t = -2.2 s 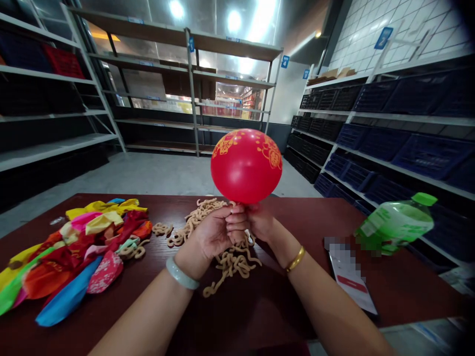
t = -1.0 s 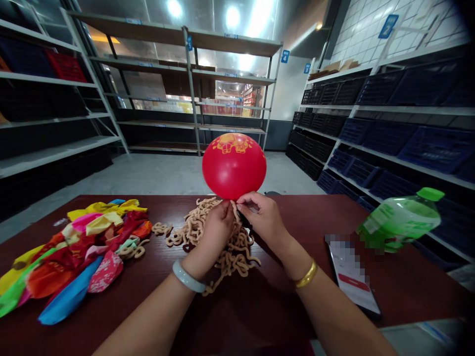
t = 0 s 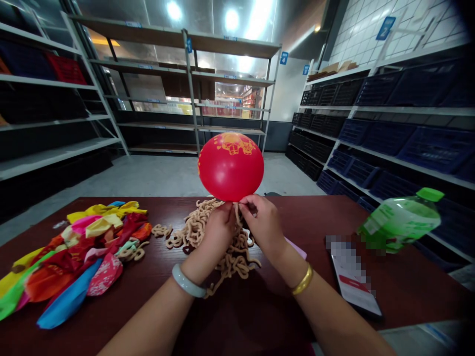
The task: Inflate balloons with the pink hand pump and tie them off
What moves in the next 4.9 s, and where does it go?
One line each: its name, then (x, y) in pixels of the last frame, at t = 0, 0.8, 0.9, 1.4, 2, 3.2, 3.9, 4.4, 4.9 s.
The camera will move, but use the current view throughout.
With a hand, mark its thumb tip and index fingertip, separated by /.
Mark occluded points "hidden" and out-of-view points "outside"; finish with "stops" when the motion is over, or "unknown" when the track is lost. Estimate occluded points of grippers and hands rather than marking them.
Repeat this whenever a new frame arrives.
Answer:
beige balloon tie: (237, 213) (239, 213) (237, 212) (237, 213) (237, 211) (236, 212) (238, 211) (239, 211) (249, 209)
left hand: (235, 207)/(240, 213) (238, 208)/(239, 217) (236, 208)/(239, 216) (235, 207)/(237, 215) (238, 207)/(241, 214) (237, 207)/(244, 210) (239, 204)/(245, 206) (240, 206)/(244, 210) (249, 208)/(250, 216)
right hand: (243, 205)/(240, 205) (245, 209)/(243, 209) (244, 208)/(242, 210) (242, 206)/(240, 207) (244, 207)/(242, 208) (242, 207)/(240, 210) (245, 206)/(244, 208) (241, 205)/(242, 205) (251, 198)/(251, 201)

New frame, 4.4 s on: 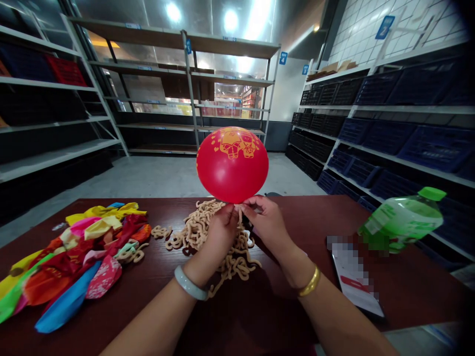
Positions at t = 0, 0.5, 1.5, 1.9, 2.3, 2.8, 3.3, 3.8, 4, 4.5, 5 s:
red balloon with gold cartoon print: (232, 164) (226, 172) (225, 172) (221, 164) (217, 163) (229, 187) (233, 195) stops
red Hello Kitty balloon: hidden hidden hidden hidden hidden (103, 247) (144, 204) (219, 196) (222, 203) (164, 198) (180, 197)
pink hand pump: (300, 253) (300, 253) (300, 253) (300, 253) (300, 253) (300, 253) (300, 253) (300, 253) (300, 253) (274, 241) (251, 223)
beige balloon tie: (240, 212) (249, 210) (239, 213) (221, 195) (221, 180) hidden hidden hidden hidden hidden hidden
left hand: (240, 207)/(245, 211) (250, 209)/(251, 218) (240, 208)/(245, 213) (229, 204)/(236, 211) (221, 202)/(229, 206) unknown
right hand: (241, 206)/(242, 206) (251, 199)/(252, 202) (239, 205)/(239, 207) (237, 184)/(241, 187) (226, 162)/(229, 163) (118, 244)/(110, 251) (148, 192)/(151, 192) (221, 198)/(216, 200) (228, 206)/(221, 208) (259, 244)/(266, 232) (242, 234)/(245, 221)

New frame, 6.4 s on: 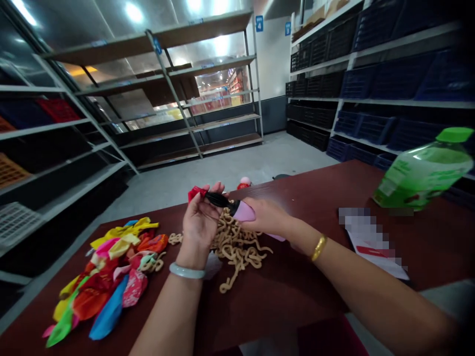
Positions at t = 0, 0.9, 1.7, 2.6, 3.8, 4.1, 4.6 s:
red Hello Kitty balloon: (196, 194) (193, 204) (117, 207) (127, 206) (132, 201) (167, 190) (129, 202)
left hand: (202, 193)/(208, 189) (209, 195)/(214, 197) (159, 198)/(161, 202) (176, 197)/(175, 201) (178, 197)/(178, 198) (206, 197)/(208, 202) (171, 192)/(175, 199)
right hand: (241, 224)/(242, 209) (244, 224)/(242, 210) (248, 219)/(249, 205) (246, 217)/(251, 205) (250, 218)/(255, 208) (244, 226)/(249, 214) (247, 225)/(252, 213)

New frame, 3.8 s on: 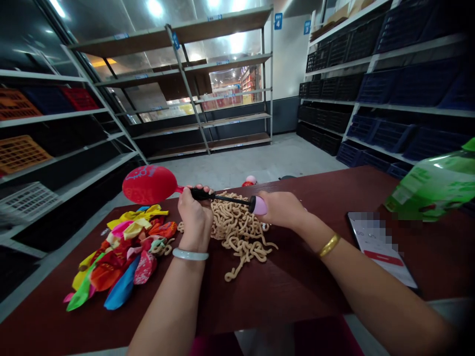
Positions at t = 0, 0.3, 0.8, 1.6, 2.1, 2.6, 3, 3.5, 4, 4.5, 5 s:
red Hello Kitty balloon: (150, 185) (183, 178) (148, 186) (172, 181) (144, 191) (172, 190) (147, 204) (175, 201) (147, 207) (169, 201) (140, 207)
left hand: (191, 186)/(191, 187) (218, 188)/(220, 193) (186, 181)/(188, 187) (214, 186)/(216, 192) (191, 185)/(192, 191) (215, 189)/(218, 194) (185, 187)/(186, 192) (223, 191)/(225, 196) (186, 188)/(186, 191) (223, 191)/(226, 196) (183, 186)/(184, 191)
right hand: (258, 213)/(263, 204) (252, 219)/(257, 208) (255, 219)/(260, 208) (251, 220)/(255, 207) (261, 213)/(264, 202) (251, 215)/(257, 207) (259, 213)/(264, 204) (252, 215)/(258, 206) (260, 212)/(265, 203) (253, 215)/(258, 207) (260, 212)/(265, 202)

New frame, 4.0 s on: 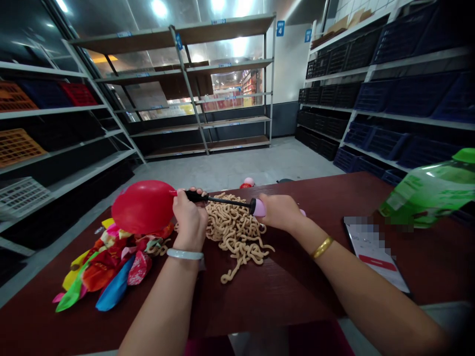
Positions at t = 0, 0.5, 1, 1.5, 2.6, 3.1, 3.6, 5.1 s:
red Hello Kitty balloon: (145, 207) (168, 200) (137, 206) (170, 187) (161, 185) (128, 199) (163, 183) (149, 198)
left hand: (185, 188)/(184, 191) (222, 192)/(225, 198) (182, 186)/(182, 191) (225, 193)/(226, 198) (220, 191)/(221, 197) (187, 185)/(186, 189) (221, 190)/(221, 196) (190, 188)/(189, 192)
right hand: (257, 215)/(263, 206) (251, 218)/(256, 209) (258, 214)/(263, 205) (252, 218)/(257, 208) (249, 218)/(256, 207) (258, 219)/(263, 208) (249, 221)/(255, 210) (263, 224)/(263, 214)

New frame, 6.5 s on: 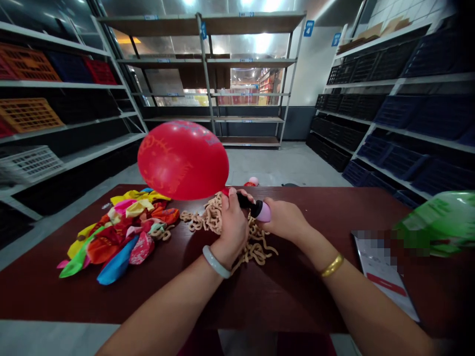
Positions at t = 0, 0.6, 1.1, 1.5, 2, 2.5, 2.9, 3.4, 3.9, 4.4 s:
red Hello Kitty balloon: (183, 161) (147, 184) (187, 171) (134, 176) (174, 169) (183, 189) (165, 169) (208, 161) (218, 144) (213, 156)
pink hand pump: (264, 213) (269, 212) (263, 212) (269, 212) (265, 212) (261, 213) (291, 212) (292, 212) (306, 220) (306, 220)
beige balloon tie: hidden hidden hidden hidden hidden hidden hidden hidden (253, 216) (259, 195)
left hand: (236, 188)/(236, 193) (196, 176)/(197, 181) (235, 188)/(237, 192) (193, 175)/(194, 180) (231, 186)/(232, 190) (225, 185)/(229, 188) (213, 177)/(217, 179) (226, 178)/(226, 182) (211, 176)/(210, 184) (226, 179)/(228, 184)
right hand: (259, 220)/(265, 211) (264, 221)/(270, 212) (259, 220)/(264, 211) (266, 223)/(268, 214) (260, 223)/(264, 209) (255, 219)/(250, 198) (275, 201)/(278, 190) (280, 213)/(286, 199) (258, 217)/(254, 215) (262, 198)/(260, 200)

